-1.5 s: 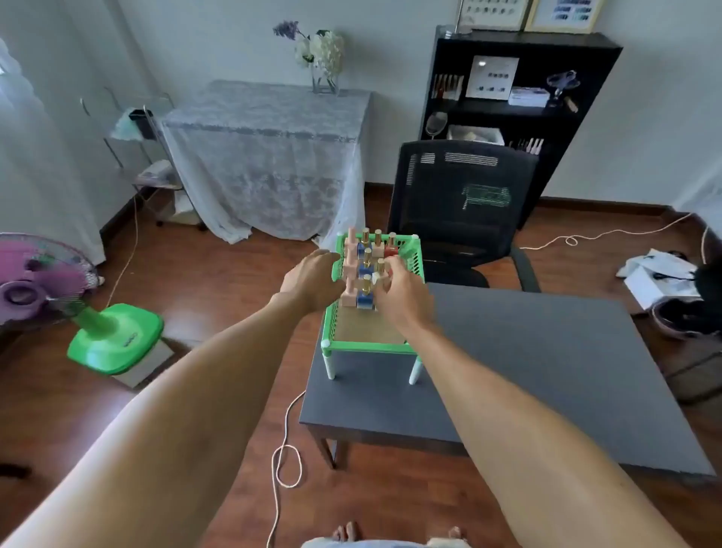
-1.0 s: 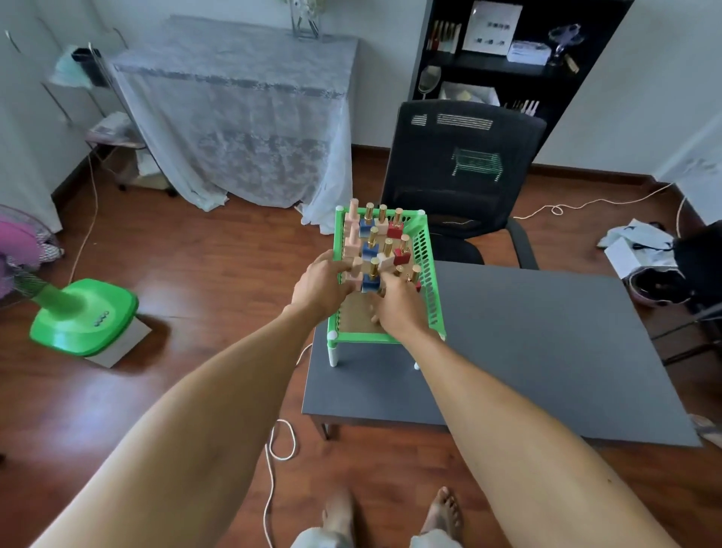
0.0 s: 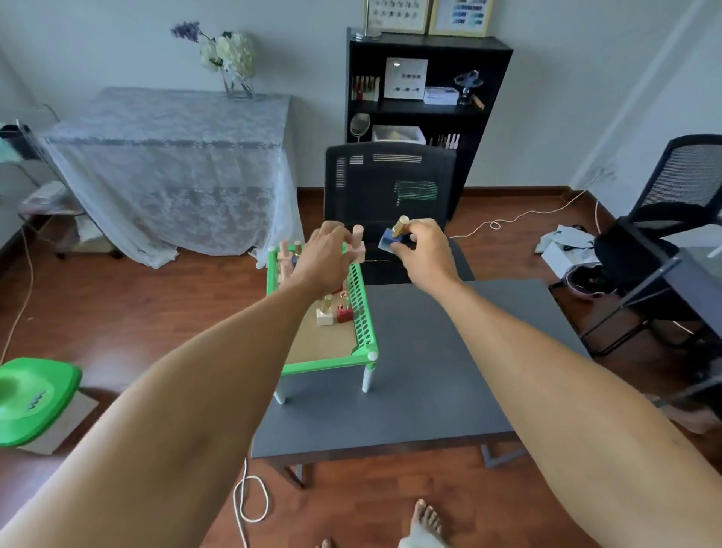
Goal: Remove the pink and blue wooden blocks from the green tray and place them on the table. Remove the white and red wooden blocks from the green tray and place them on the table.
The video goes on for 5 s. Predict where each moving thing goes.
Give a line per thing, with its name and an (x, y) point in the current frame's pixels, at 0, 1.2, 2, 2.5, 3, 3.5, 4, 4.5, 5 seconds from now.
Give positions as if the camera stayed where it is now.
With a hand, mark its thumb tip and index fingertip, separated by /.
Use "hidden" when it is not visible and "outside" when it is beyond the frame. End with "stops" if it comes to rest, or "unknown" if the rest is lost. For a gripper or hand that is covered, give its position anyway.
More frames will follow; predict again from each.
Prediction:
pink nail polish bottle: (357, 245) (414, 323) stops
blue nail polish bottle with gold cap: (391, 236) (432, 322) stops
white nail polish bottle with gold cap: (325, 314) (325, 314) (325, 314) (325, 314) (325, 314) (327, 308) (335, 268) (414, 259) (480, 284)
red nail polish bottle with gold cap: (344, 311) (344, 311) (344, 311) (344, 311) (344, 311) (344, 305) (380, 264) (444, 255) (499, 275)
left hand: (355, 249)/(352, 242) (410, 326)/(410, 319) (414, 276)/(400, 252) (345, 270)/(339, 256) (315, 318)/(310, 293) (328, 318)/(323, 301) (337, 276)/(333, 260) (417, 268)/(405, 253) (483, 291)/(475, 279)
right hand: (395, 244)/(396, 237) (439, 329)/(437, 323) (444, 266)/(443, 255) (397, 267)/(396, 253) (360, 314)/(358, 293) (350, 312)/(349, 299) (382, 273)/(385, 261) (447, 263)/(446, 249) (503, 284)/(497, 273)

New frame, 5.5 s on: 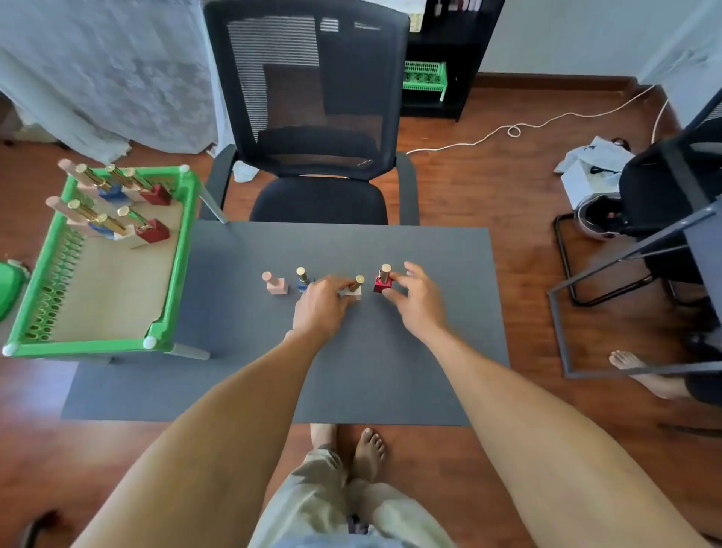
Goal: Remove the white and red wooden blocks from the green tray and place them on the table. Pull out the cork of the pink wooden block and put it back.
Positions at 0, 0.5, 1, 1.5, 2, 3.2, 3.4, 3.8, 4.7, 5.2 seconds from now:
pink nail polish bottle: (275, 284) (275, 284) (275, 284) (275, 284) (275, 284) (269, 290) (257, 288) (254, 266) stops
left hand: (347, 297)/(353, 296) (338, 292)/(345, 287) (334, 304)/(327, 300) (269, 325)/(254, 305) (267, 335)/(242, 299) (259, 302)/(265, 293) (255, 295)/(259, 292) (245, 273)/(253, 271) (240, 274)/(248, 275) (236, 276)/(244, 279)
right hand: (386, 292)/(386, 280) (379, 295)/(377, 284) (380, 301)/(394, 281) (322, 320)/(325, 311) (278, 296)/(283, 268) (275, 301)/(272, 281) (273, 286)/(276, 270) (276, 253)/(286, 274) (270, 264)/(278, 269) (256, 258)/(278, 277)

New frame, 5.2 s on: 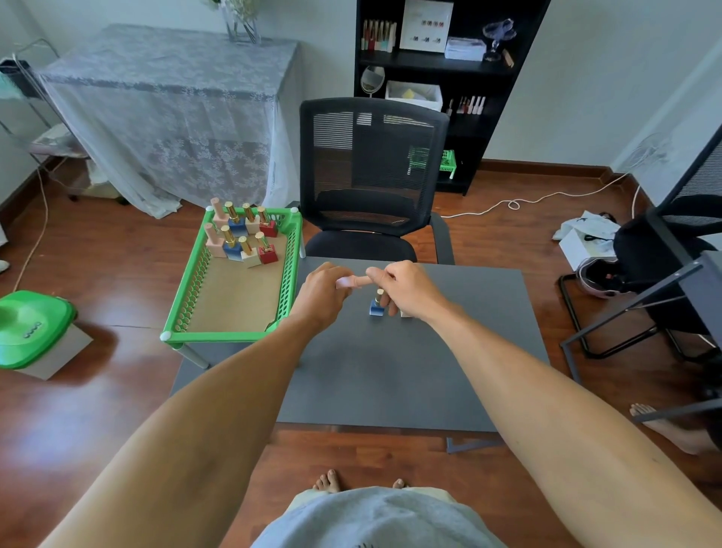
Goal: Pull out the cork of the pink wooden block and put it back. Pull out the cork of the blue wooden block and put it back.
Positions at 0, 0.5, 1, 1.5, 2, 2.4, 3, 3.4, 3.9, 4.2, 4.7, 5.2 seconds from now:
pink nail polish bottle: (353, 281) (353, 282) (352, 292) (345, 309) stops
blue nail polish bottle with gold cap: (377, 306) (377, 306) (377, 306) (377, 306) (377, 306) (377, 306) (376, 305) (370, 292) (362, 283) (360, 273) stops
left hand: (346, 285)/(352, 288) (350, 286)/(355, 286) (345, 302)/(337, 290) (347, 344)/(316, 312) (346, 346)/(316, 315) (347, 347)/(317, 316) (343, 346)/(320, 322) (348, 315)/(344, 303) (354, 292)/(360, 283) (355, 278)/(360, 272) stops
right hand: (369, 269)/(379, 287) (371, 281)/(379, 287) (367, 280)/(365, 288) (349, 300)/(350, 306) (343, 293)/(346, 285) (384, 318)/(394, 294) (377, 312)/(375, 308) (367, 302)/(369, 295) (380, 292)/(380, 266) (386, 266)/(382, 266) (381, 266)/(382, 262) (376, 261)/(386, 277)

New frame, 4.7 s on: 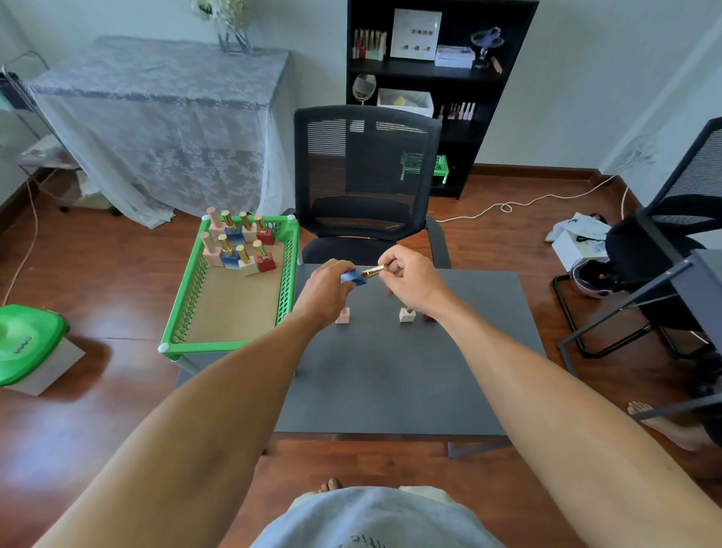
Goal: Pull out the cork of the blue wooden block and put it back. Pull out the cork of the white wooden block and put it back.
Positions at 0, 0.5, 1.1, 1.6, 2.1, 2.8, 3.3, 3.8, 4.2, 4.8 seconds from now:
blue nail polish bottle with gold cap: (358, 276) (356, 279) (359, 277) (368, 292) (367, 317) stops
white nail polish bottle with gold cap: (407, 315) (407, 315) (407, 315) (407, 315) (407, 315) (407, 315) (408, 313) (394, 312) (376, 301) (357, 307)
left hand: (350, 281)/(357, 274) (351, 283)/(357, 276) (352, 280)/(357, 272) (346, 301)/(322, 276) (347, 347)/(315, 319) (351, 348)/(319, 322) (350, 349)/(319, 323) (339, 341)/(328, 340) (357, 313)/(356, 304) (354, 315)/(355, 309)
right hand: (380, 272)/(381, 268) (375, 266)/(385, 282) (378, 259)/(380, 269) (378, 280)/(376, 281) (371, 306)/(372, 312) (376, 311)/(381, 299) (405, 323)/(408, 314) (395, 321)/(393, 313) (382, 305)/(375, 303) (383, 299)/(376, 291)

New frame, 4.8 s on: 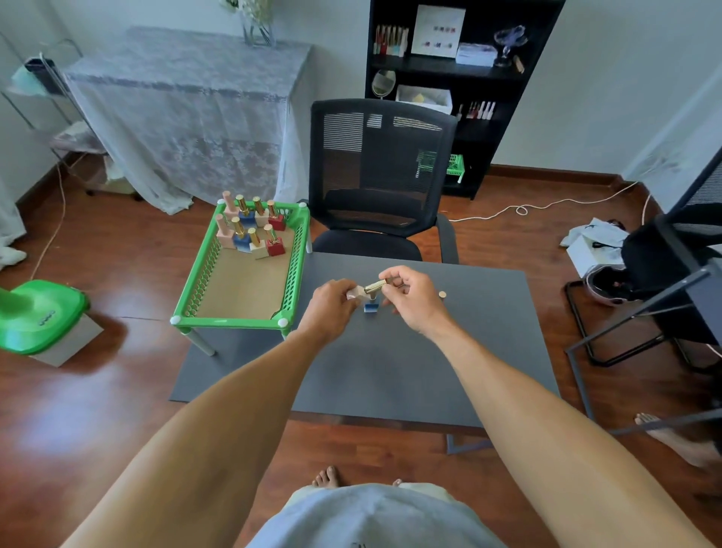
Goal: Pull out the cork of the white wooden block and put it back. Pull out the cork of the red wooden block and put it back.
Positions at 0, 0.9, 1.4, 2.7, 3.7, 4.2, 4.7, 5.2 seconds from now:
white nail polish bottle with gold cap: (361, 293) (366, 292) (369, 291) (394, 308) (395, 302) stops
red nail polish bottle with gold cap: (442, 296) (442, 296) (442, 296) (442, 296) (442, 296) (442, 296) (430, 304) (396, 294)
left hand: (357, 300)/(359, 296) (359, 297)/(366, 293) (364, 296)/(371, 291) (352, 309)/(341, 304) (361, 335)/(321, 311) (360, 337)/(322, 313) (359, 336)/(322, 312) (359, 305)/(353, 299)
right hand: (386, 286)/(380, 278) (387, 278)/(393, 300) (387, 273)/(395, 303) (403, 298)/(401, 303) (396, 298)/(402, 286) (434, 321)/(449, 297) (429, 316)/(429, 308) (402, 305)/(395, 295)

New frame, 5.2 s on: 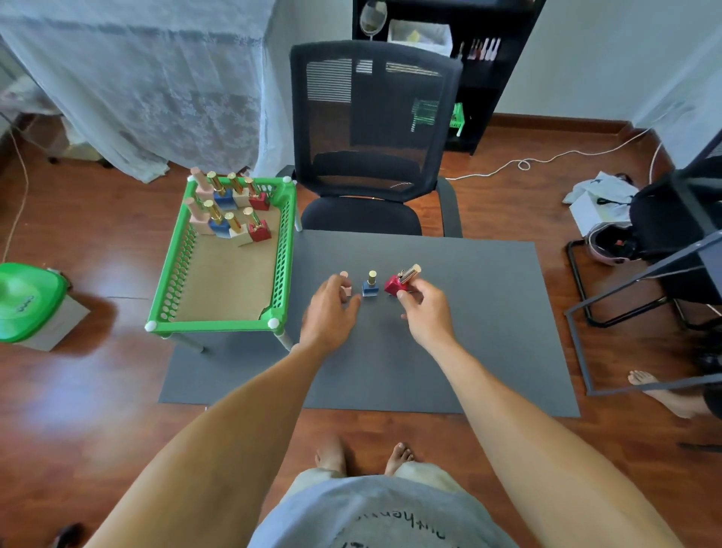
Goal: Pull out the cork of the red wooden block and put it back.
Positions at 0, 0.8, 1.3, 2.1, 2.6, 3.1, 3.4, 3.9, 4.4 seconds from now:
red nail polish bottle with gold cap: (398, 282) (352, 288) (355, 283) (346, 284) (352, 285) (394, 294) (430, 305) (432, 285) (430, 283)
left hand: (357, 296)/(350, 288) (349, 292)/(357, 284) (351, 284)/(361, 279) (344, 286)/(353, 279) (349, 286)/(354, 285) (356, 300)/(343, 284) (360, 323)/(330, 300) (367, 327)/(322, 305) (361, 320)/(332, 311)
right hand: (404, 292)/(396, 281) (384, 283)/(377, 269) (384, 261)/(404, 294) (376, 275)/(379, 289) (380, 275)/(380, 285) (413, 282)/(413, 285) (439, 296)/(438, 300) (436, 283)/(439, 289) (430, 276)/(434, 266)

